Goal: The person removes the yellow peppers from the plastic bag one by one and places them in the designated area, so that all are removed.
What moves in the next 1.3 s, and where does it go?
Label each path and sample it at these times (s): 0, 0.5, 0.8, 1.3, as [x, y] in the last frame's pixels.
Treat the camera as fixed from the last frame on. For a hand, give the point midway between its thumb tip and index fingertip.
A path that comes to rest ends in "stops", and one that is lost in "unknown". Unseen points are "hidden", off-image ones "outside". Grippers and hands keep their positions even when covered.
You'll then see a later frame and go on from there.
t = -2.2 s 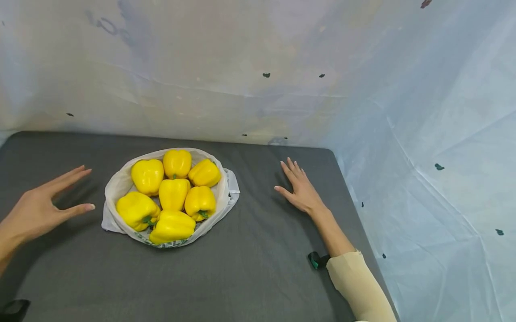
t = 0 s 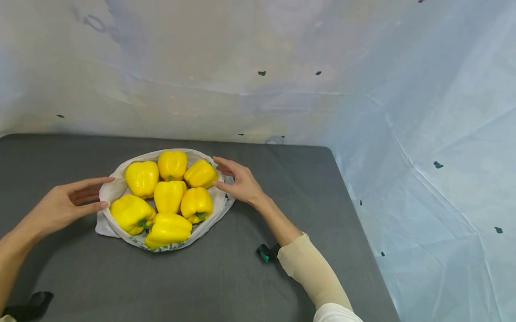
right hand: [210, 172] [199, 172] [194, 171] [192, 169]

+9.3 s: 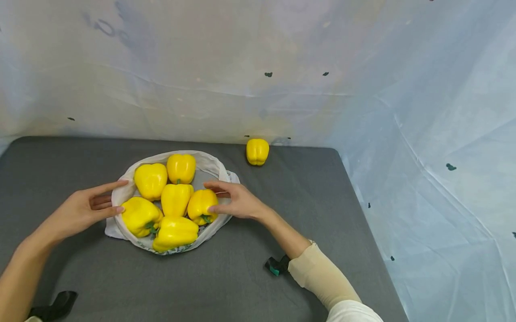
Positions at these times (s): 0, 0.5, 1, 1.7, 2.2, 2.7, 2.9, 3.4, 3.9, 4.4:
yellow bell pepper: [202, 207] [202, 207] [203, 204] [214, 188] [228, 178] [244, 171] [251, 168] [265, 159] [275, 152] [279, 151]
right hand: [203, 198] [201, 203] [201, 200] [214, 184] [226, 176] [244, 169] [251, 166] [264, 157] [276, 150] [280, 147]

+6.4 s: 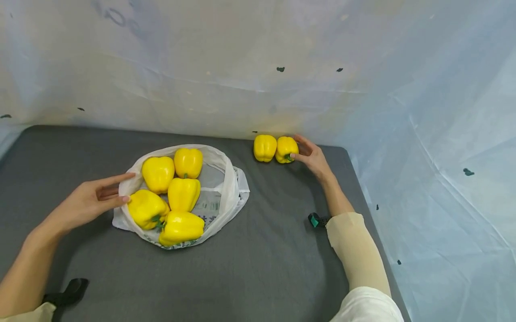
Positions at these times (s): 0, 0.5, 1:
right hand: [290, 145] [292, 141] [281, 138]

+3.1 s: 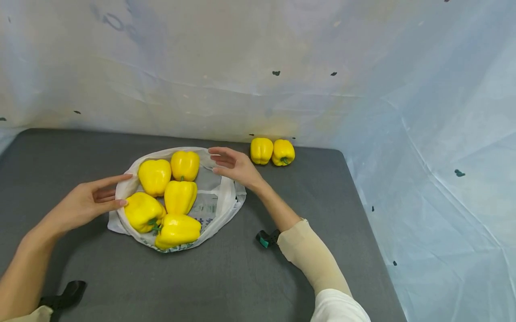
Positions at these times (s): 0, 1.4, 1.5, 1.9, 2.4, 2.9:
yellow bell pepper: [185, 165] [184, 164] [184, 164] [186, 163] [191, 159] [198, 155]
right hand: [209, 161] [184, 163] [184, 163] [185, 163] [190, 157] [198, 152]

